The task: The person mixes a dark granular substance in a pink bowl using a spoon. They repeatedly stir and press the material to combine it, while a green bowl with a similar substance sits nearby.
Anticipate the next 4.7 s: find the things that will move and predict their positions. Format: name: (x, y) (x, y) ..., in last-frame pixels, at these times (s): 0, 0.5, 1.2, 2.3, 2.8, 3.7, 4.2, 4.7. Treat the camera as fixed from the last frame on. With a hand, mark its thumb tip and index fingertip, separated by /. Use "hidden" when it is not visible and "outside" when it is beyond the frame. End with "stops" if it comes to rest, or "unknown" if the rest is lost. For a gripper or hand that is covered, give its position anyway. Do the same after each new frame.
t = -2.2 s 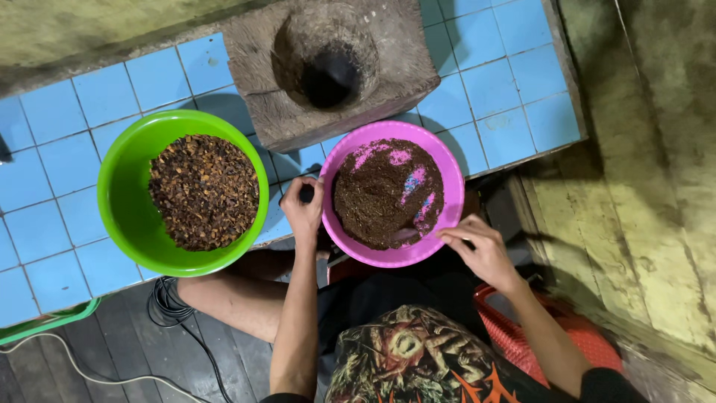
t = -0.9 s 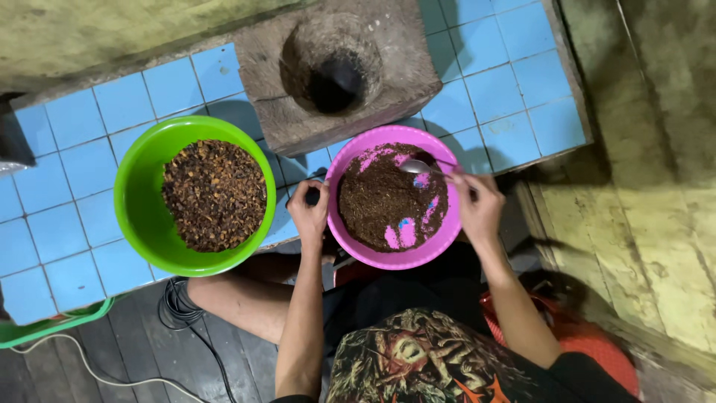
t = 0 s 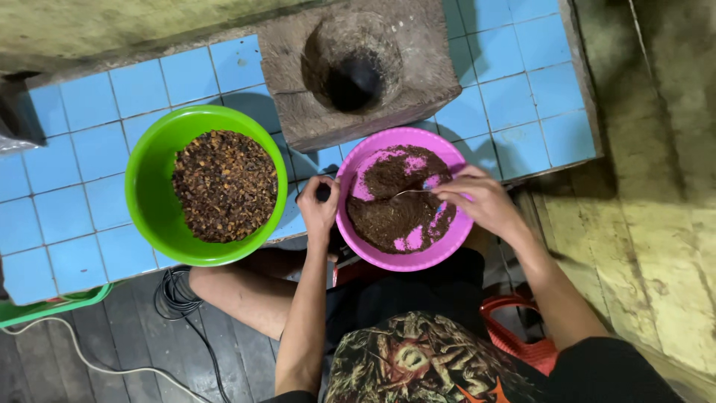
metal spoon: (416, 191) (441, 177) (428, 206) (440, 211) (412, 181) (439, 206) (402, 218) (400, 207)
right hand: (442, 195)/(436, 193) (462, 179)/(457, 179) (450, 209)/(448, 208) (459, 206)/(459, 209) (434, 188)/(427, 187) (464, 214)/(458, 214) (424, 220)/(419, 221) (421, 210)/(419, 211)

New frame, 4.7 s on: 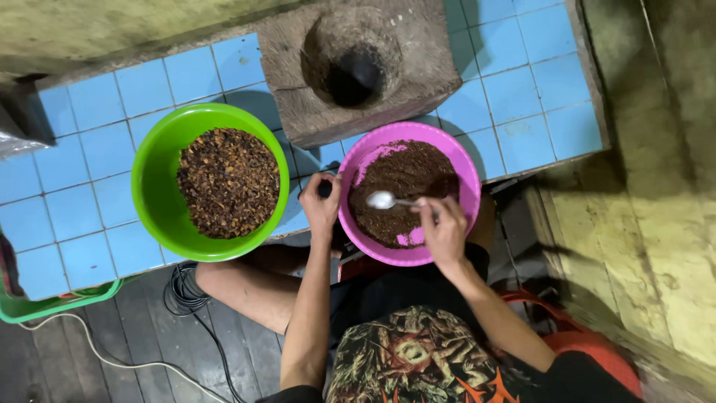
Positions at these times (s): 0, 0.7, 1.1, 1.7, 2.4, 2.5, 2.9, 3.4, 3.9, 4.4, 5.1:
pink plastic bowl: (408, 193) (407, 193) (428, 183) (511, 126) (515, 107) (514, 108) (513, 108) (512, 106) (512, 97) (514, 89) (510, 87)
metal spoon: (401, 201) (454, 184) (475, 170) (551, 143) (556, 87) (553, 95) (535, 91) (547, 130) (567, 131) (565, 121) (539, 117)
left hand: (339, 174)/(335, 181) (338, 173)/(335, 180) (356, 167)/(358, 160) (432, 121)/(429, 116) (443, 114)/(446, 122) (444, 114)/(446, 124) (441, 116)/(444, 124) (440, 121)/(443, 124) (446, 109)/(435, 117) (471, 127)/(447, 123) (447, 111)/(431, 112)
right hand: (422, 204)/(420, 205) (486, 191)/(479, 193) (511, 180)/(496, 179) (583, 161)/(563, 159) (578, 108)/(565, 104) (560, 100)/(546, 98) (552, 104)/(541, 100) (559, 148)/(555, 142) (597, 150)/(582, 144) (582, 138)/(578, 133) (560, 131)/(556, 129)

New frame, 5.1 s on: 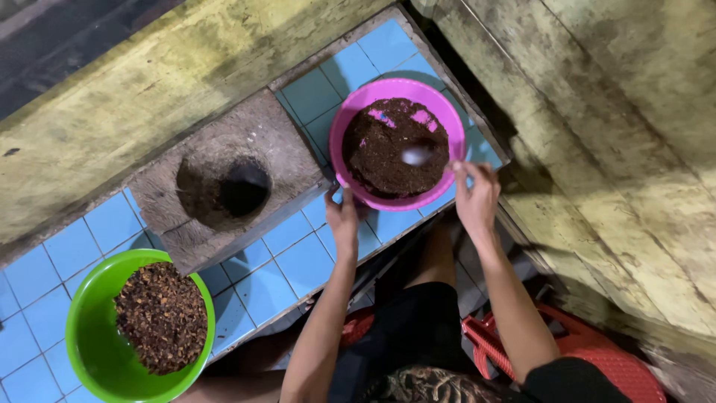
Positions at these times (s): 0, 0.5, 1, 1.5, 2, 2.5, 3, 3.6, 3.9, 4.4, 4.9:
pink plastic bowl: (397, 144) (401, 149) (401, 150) (403, 152) (401, 149) (401, 150) (407, 158) (409, 158) (409, 157) (407, 160) (408, 166)
metal spoon: (434, 161) (418, 179) (432, 161) (452, 166) (440, 164) (435, 167) (454, 140) (437, 136) (420, 132) (447, 159) (444, 164)
left hand: (347, 184)/(340, 186) (356, 184)/(344, 185) (371, 186)/(356, 190) (366, 191)/(354, 192) (361, 194)/(343, 191) (369, 195)/(359, 192) (376, 209)/(359, 201) (371, 192)/(357, 196) (388, 207)/(369, 202) (375, 207)/(360, 199) (369, 204)/(361, 202)
right hand: (456, 168)/(454, 167) (429, 187)/(424, 183) (443, 168)/(440, 163) (473, 167)/(464, 173) (455, 180)/(448, 179) (452, 168)/(444, 167) (468, 151)/(459, 151) (457, 151)/(449, 148) (435, 139)/(427, 137) (464, 162)/(455, 161) (461, 169)/(451, 166)

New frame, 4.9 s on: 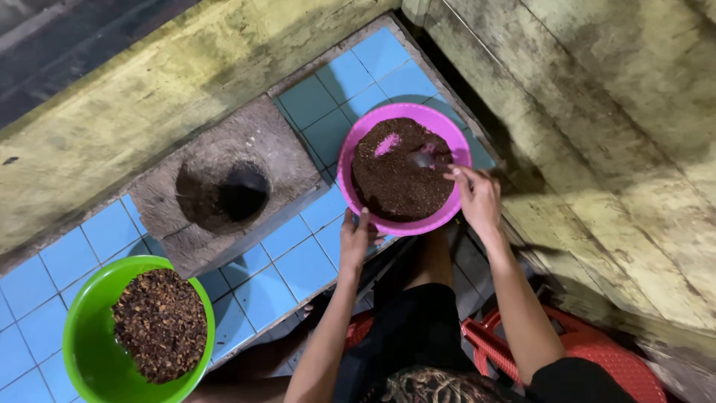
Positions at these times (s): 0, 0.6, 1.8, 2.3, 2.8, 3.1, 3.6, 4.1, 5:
metal spoon: (440, 166) (427, 150) (444, 167) (445, 171) (456, 177) stops
left hand: (367, 207)/(358, 205) (366, 216)/(355, 205) (339, 192)/(337, 195) (333, 192)/(341, 198) (339, 192)/(346, 194) (334, 197)/(337, 196) (330, 197)/(339, 202) (330, 206)/(340, 210) (337, 195)/(347, 204)
right hand: (456, 170)/(446, 168) (449, 154)/(440, 151) (461, 168)/(476, 163) (461, 160)/(459, 161) (478, 169)/(486, 165) (481, 178)/(483, 175) (473, 169)/(476, 168) (479, 178)/(477, 172) (472, 176)/(466, 179)

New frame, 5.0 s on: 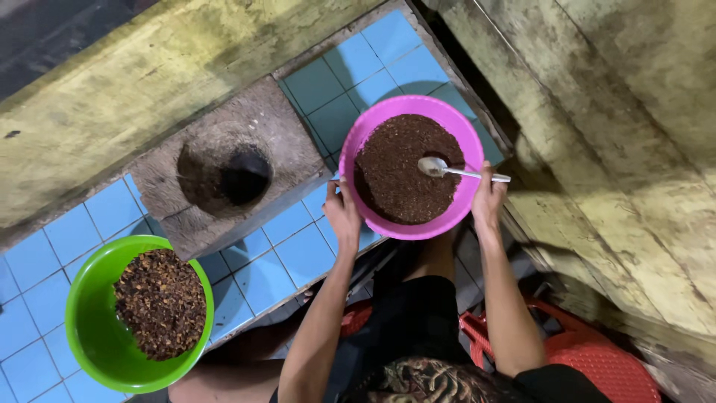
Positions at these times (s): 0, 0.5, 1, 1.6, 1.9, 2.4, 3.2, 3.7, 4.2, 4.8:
metal spoon: (461, 171) (459, 169) (443, 169) (441, 156) (437, 159) (420, 167) (387, 151) (391, 169) (395, 163) (392, 145)
right hand: (480, 168)/(473, 172) (477, 165)/(468, 177) (451, 169)/(452, 176) (448, 154)/(453, 157) (443, 157)/(447, 161) (430, 166)/(431, 170) (397, 151)/(398, 153) (404, 164)/(403, 168) (406, 160)/(407, 162) (402, 144)/(402, 149)

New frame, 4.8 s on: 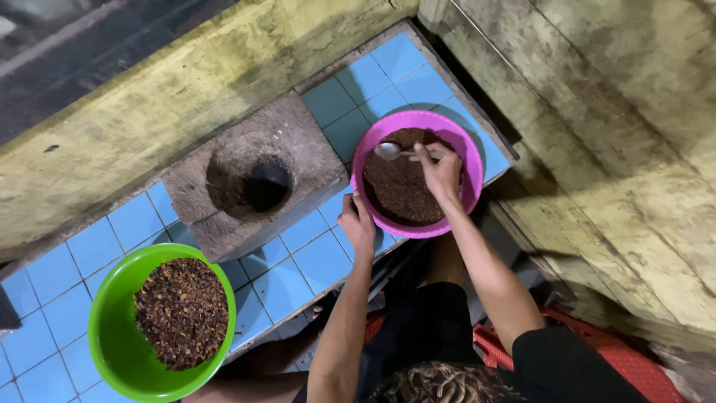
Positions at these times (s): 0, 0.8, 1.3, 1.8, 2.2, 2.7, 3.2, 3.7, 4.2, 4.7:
metal spoon: (406, 152) (457, 192) (481, 185) (477, 171) (457, 184) (435, 179) (407, 175) (414, 190) (445, 192) (461, 197)
right hand: (415, 152)/(415, 156) (467, 183)/(470, 184) (494, 178)/(495, 187) (491, 169)/(493, 174) (468, 179)/(470, 182) (449, 175)/(450, 178) (419, 167)/(422, 173) (426, 187)/(428, 189) (455, 190)/(461, 191) (472, 191)/(476, 192)

